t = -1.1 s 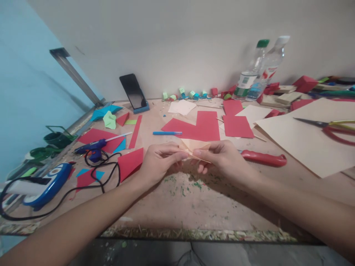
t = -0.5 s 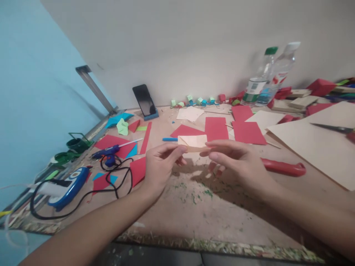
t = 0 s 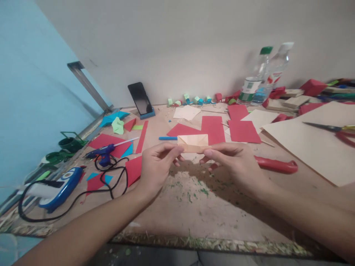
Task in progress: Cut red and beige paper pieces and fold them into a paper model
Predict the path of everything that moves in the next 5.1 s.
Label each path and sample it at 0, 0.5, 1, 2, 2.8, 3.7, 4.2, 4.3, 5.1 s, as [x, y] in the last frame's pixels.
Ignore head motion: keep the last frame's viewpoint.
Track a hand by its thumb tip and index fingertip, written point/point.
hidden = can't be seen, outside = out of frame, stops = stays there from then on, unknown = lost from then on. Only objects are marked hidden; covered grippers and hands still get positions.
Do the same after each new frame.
folded beige paper: [193, 143] [195, 145] [191, 150] [197, 153] [196, 155] [204, 168] [205, 173] [205, 173] [203, 168]
left hand: [183, 147]/[185, 152] [188, 148]/[175, 142] [193, 152]/[188, 164] [193, 153]/[191, 166] [193, 157]/[189, 154] [196, 161]/[198, 161] [198, 163]/[197, 165] [196, 161]/[197, 165] [192, 157]/[192, 162]
right hand: [201, 150]/[200, 154] [202, 149]/[202, 152] [201, 158]/[207, 148] [197, 155]/[198, 164] [193, 166]/[190, 155] [198, 160]/[201, 165] [197, 163]/[199, 169] [197, 162]/[200, 167] [201, 157]/[203, 161]

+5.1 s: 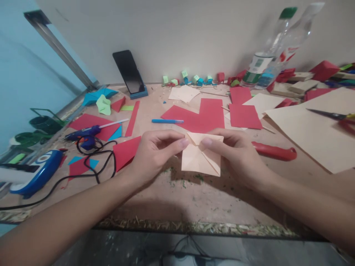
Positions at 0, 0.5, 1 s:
left hand: [189, 141]/[189, 147] [192, 143]/[192, 151] [201, 154]/[193, 152]
right hand: [201, 141]/[201, 146] [196, 144]/[200, 155] [194, 150]/[193, 156]

